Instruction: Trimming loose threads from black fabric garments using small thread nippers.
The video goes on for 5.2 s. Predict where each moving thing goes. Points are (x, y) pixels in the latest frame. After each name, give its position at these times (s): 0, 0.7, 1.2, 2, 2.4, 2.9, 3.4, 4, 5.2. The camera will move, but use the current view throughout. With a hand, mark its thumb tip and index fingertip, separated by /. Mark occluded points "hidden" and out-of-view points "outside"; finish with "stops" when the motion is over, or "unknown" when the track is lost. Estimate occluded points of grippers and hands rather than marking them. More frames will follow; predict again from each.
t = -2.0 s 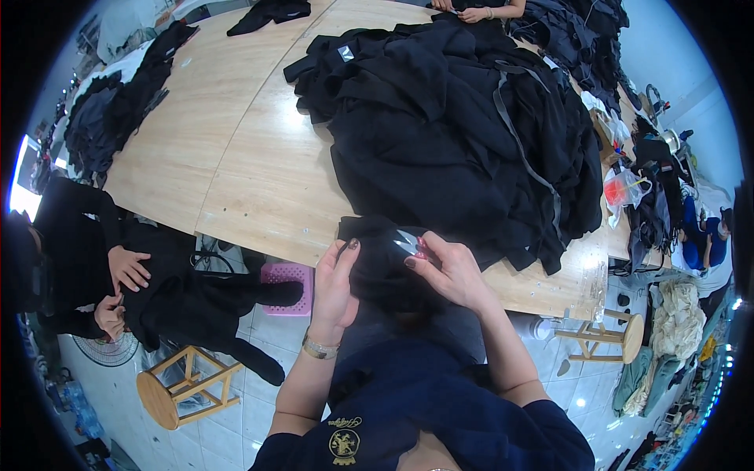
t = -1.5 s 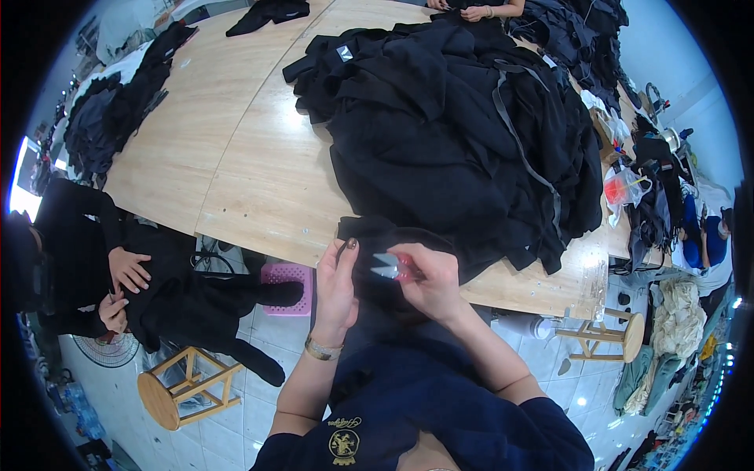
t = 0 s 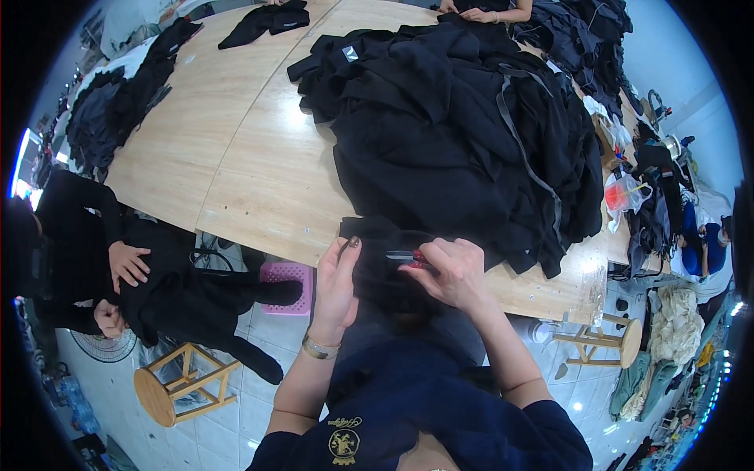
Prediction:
red-handled thread nippers: (412, 258) (430, 222) (394, 252) (409, 264) (416, 240) (400, 270) (397, 270) (392, 273) (430, 231)
black garment: (379, 268) (387, 265) (383, 274) (383, 272) (384, 272) (383, 275) (383, 280) (383, 286) (370, 256)
left hand: (351, 244)/(361, 239) (354, 242)/(360, 242) (366, 267)/(373, 281) (351, 266)/(367, 260) (363, 268)/(382, 282) (355, 265)/(380, 265) (356, 267)/(381, 269) (359, 270)/(368, 301) (329, 216)/(326, 203)
right hand: (405, 271)/(427, 261) (408, 241)/(423, 231) (400, 255)/(400, 244) (395, 278)/(412, 272) (400, 251)/(401, 253) (393, 281)/(410, 278) (392, 280)/(409, 277) (388, 285)/(407, 278) (414, 248)/(431, 244)

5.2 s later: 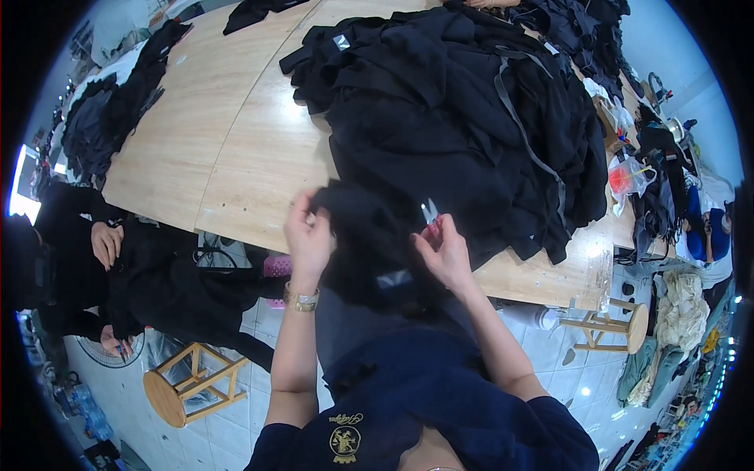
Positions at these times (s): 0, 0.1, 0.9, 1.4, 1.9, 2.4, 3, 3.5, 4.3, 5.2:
red-handled thread nippers: (432, 219) (443, 214) (410, 235) (589, 149) (521, 201) (449, 236) (430, 224) (405, 217) (414, 218) (431, 211)
black garment: (371, 247) (363, 238) (379, 283) (388, 159) (401, 234) (387, 241) (366, 250) (381, 257) (380, 243) (386, 238)
left hand: (327, 208)/(324, 195) (314, 204)/(313, 187) (346, 260)/(318, 230) (226, 215)/(214, 225) (342, 283)/(332, 276) (355, 278)/(348, 272) (311, 225)/(306, 220) (356, 241)/(352, 233) (363, 249)/(356, 215) (368, 252)/(348, 220)
right hand: (416, 237)/(434, 232) (424, 229)/(439, 227) (402, 260)/(415, 245) (552, 154)/(567, 146) (499, 209)/(507, 207) (426, 234)/(436, 226) (403, 242)/(413, 236) (374, 249)/(385, 231) (384, 245)/(400, 231) (401, 242)/(414, 228)

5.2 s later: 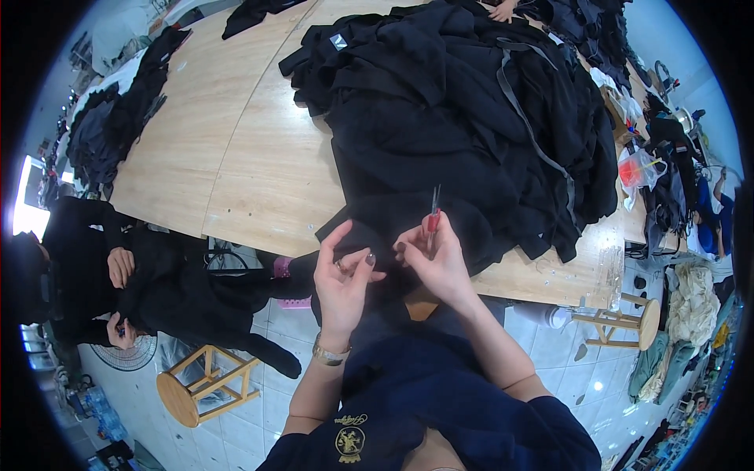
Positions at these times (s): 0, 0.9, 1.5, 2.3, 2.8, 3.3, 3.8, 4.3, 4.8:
red-handled thread nippers: (434, 213) (408, 243) (401, 261) (398, 270) (405, 258) (406, 242) (378, 224) (398, 217) (403, 233)
black garment: (389, 241) (382, 246) (381, 246) (379, 244) (380, 244) (381, 243) (366, 244) stops
left hand: (370, 256)/(350, 225) (357, 249)/(335, 219) (362, 252)/(332, 217) (358, 249)/(328, 218) (358, 251)/(330, 217) (363, 253)/(332, 217) (379, 282)/(360, 275) (349, 258)/(360, 262) (352, 254)/(364, 253)
right hand: (404, 245)/(417, 230) (403, 258)/(422, 255) (397, 273)/(416, 265) (389, 269)/(387, 261) (393, 272)/(417, 265) (398, 257)/(416, 254) (368, 257)/(384, 246) (375, 248)/(393, 246) (379, 253)/(396, 256)

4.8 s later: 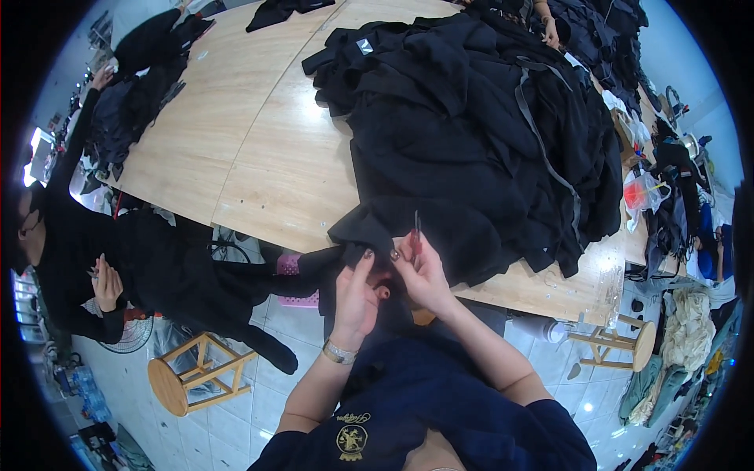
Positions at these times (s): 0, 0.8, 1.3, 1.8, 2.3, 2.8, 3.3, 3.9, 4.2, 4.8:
red-handled thread nippers: (416, 237) (446, 212) (442, 200) (419, 231) (448, 189) (408, 251) (399, 247) (400, 248) (402, 247) (421, 231)
black garment: (384, 244) (384, 220) (382, 226) (380, 233) (387, 234) stops
left hand: (365, 253)/(375, 253) (351, 247)/(348, 223) (371, 256)/(365, 226) (350, 239)/(350, 227) (351, 243)/(360, 227) (351, 238)/(358, 229) (365, 247)/(370, 232) (374, 250)/(374, 232) (377, 250)/(375, 234) (363, 245)/(370, 227)
right hand: (391, 254)/(407, 258) (419, 220)/(435, 224) (400, 229)/(422, 223) (388, 257)/(399, 239) (410, 207)/(431, 208) (399, 265)/(422, 261) (394, 262)/(420, 259) (396, 264)/(421, 257) (398, 263)/(424, 257) (401, 250)/(415, 237)

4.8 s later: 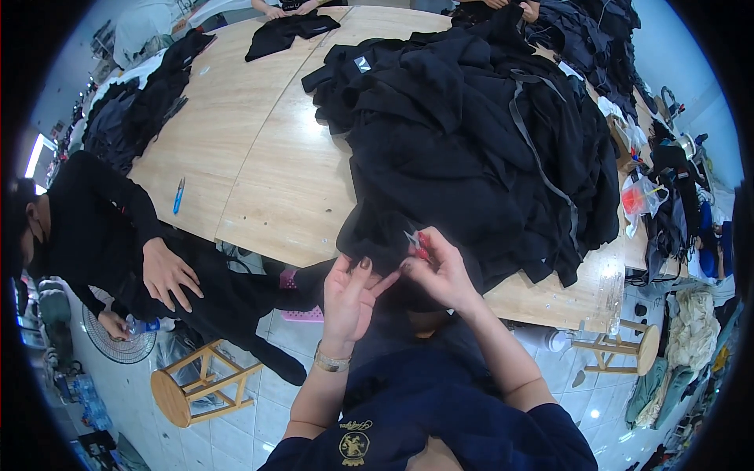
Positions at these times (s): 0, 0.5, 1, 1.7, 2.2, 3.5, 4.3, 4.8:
red-handled thread nippers: (418, 246) (440, 221) (402, 261) (405, 253) (414, 237) (401, 265) stops
right hand: (399, 265)/(413, 252) (422, 224)/(424, 229) (394, 274)/(411, 270) (380, 277)/(402, 259) (405, 244)/(411, 250) (379, 275)/(393, 244) (396, 274)/(417, 265) (400, 281)/(419, 265)

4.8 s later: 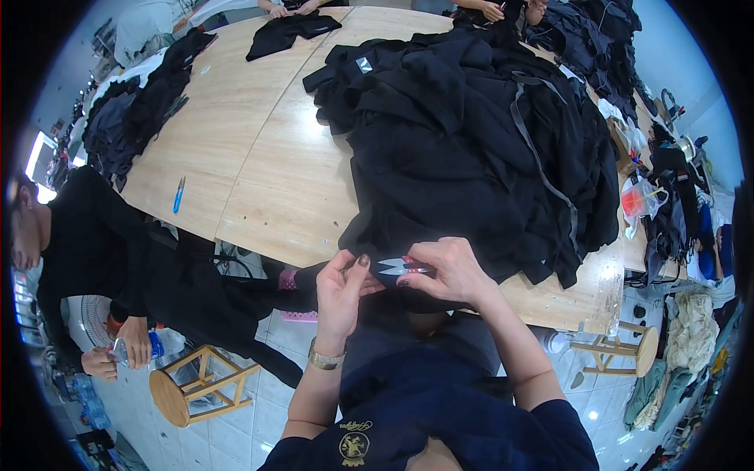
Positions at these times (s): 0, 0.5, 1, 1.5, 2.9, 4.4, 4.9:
red-handled thread nippers: (403, 267) (403, 266) (447, 221) (455, 231) (461, 257) (480, 243) (445, 260)
black garment: (392, 251) (392, 251) (392, 265) (395, 267) (396, 305) (421, 285) (410, 295)
left hand: (361, 257)/(369, 256) (362, 257)/(369, 256) (336, 281)/(340, 279) (371, 249)/(358, 239) (362, 270)/(361, 256) (408, 248)/(409, 245) (403, 263)/(409, 257)
right hand: (401, 282)/(419, 266) (400, 282)/(422, 268) (428, 229)/(443, 238) (443, 237)/(459, 236) (441, 276)/(456, 266) (455, 252)/(466, 248) (433, 274)/(450, 260)

